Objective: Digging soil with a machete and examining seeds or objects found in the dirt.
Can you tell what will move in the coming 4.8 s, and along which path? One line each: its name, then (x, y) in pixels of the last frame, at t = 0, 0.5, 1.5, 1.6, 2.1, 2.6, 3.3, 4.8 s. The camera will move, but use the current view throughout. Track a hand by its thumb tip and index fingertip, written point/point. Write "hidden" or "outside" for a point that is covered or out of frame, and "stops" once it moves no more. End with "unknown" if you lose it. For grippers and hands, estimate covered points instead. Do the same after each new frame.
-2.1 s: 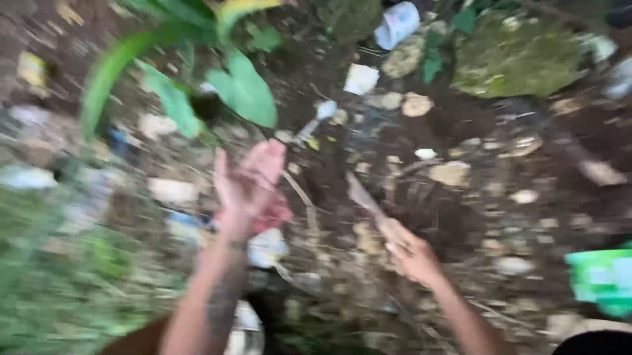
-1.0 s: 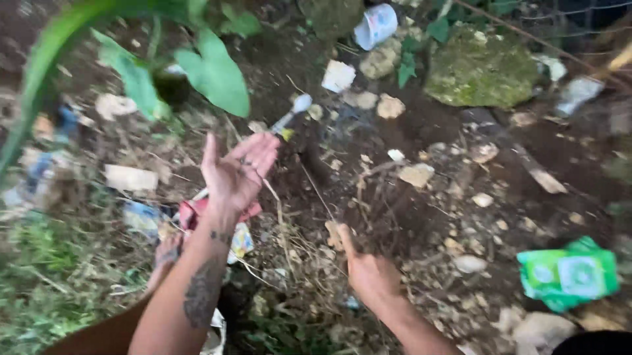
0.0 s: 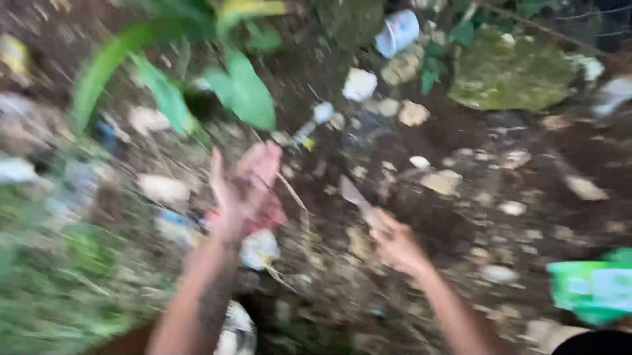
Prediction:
machete with wooden handle: (369, 212) (328, 249) (334, 225) (336, 224) (344, 221) (357, 212) (341, 217) (365, 226)
small bunch of dark seeds: (251, 179) (256, 173) (255, 174) (256, 173) (255, 173) (252, 175) (258, 173) (280, 177)
left hand: (211, 148)/(263, 146) (221, 147)/(274, 142) (217, 144)/(270, 145) (216, 143)/(270, 138) (218, 145)/(272, 144) (214, 147)/(265, 144) (222, 148)/(273, 144) (229, 160)/(298, 149)
right hand: (368, 234)/(371, 209) (349, 284)/(343, 251) (350, 264)/(348, 229) (339, 258)/(347, 230) (347, 250)/(357, 226) (359, 241)/(365, 217) (363, 249)/(352, 213) (379, 268)/(391, 246)

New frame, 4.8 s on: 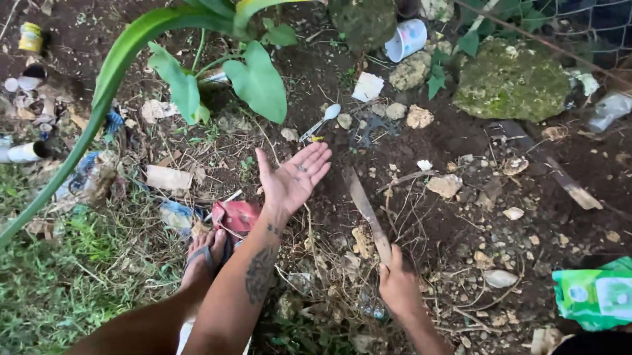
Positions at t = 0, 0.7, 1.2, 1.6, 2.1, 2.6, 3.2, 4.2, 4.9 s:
machete with wooden handle: (374, 225) (368, 223) (371, 227) (374, 232) (374, 232) (374, 232) (374, 232) (375, 222) (372, 212)
small bunch of dark seeds: (300, 170) (314, 172) (310, 169) (310, 169) (307, 168) (303, 168) (297, 163) (296, 167) (297, 170)
left hand: (253, 148)/(319, 143) (261, 148)/(337, 148) (258, 150)/(333, 146) (257, 151)/(332, 147) (259, 152)/(332, 146) (250, 153)/(319, 142) (242, 150)/(312, 137) (244, 155)/(311, 140) (254, 149)/(314, 143)
right hand: (384, 267)/(397, 247) (380, 232)/(384, 222) (312, 187)/(306, 175) (312, 185)/(311, 182) (314, 184)/(317, 185) (350, 163)/(348, 167) (349, 159)/(350, 158) (383, 241)/(385, 240) (375, 221)/(379, 225)

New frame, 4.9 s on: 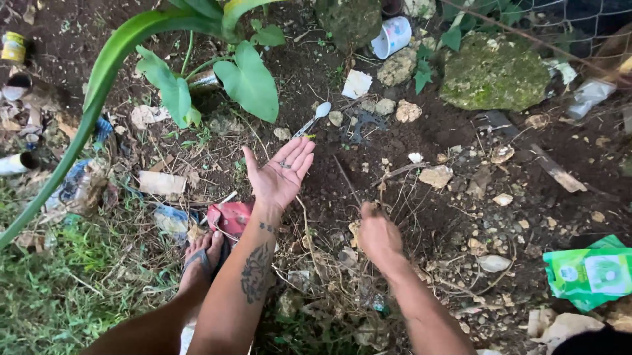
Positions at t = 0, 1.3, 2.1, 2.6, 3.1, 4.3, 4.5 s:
machete with wooden handle: (360, 205) (365, 206) (352, 203) (346, 210) (364, 188) (346, 132) (337, 141)
right hand: (365, 214)/(370, 219) (365, 223)/(371, 220) (357, 220)/(362, 209) (355, 230)/(359, 224) (362, 228)/(361, 201) (346, 168)/(353, 146) (340, 174)/(353, 154)

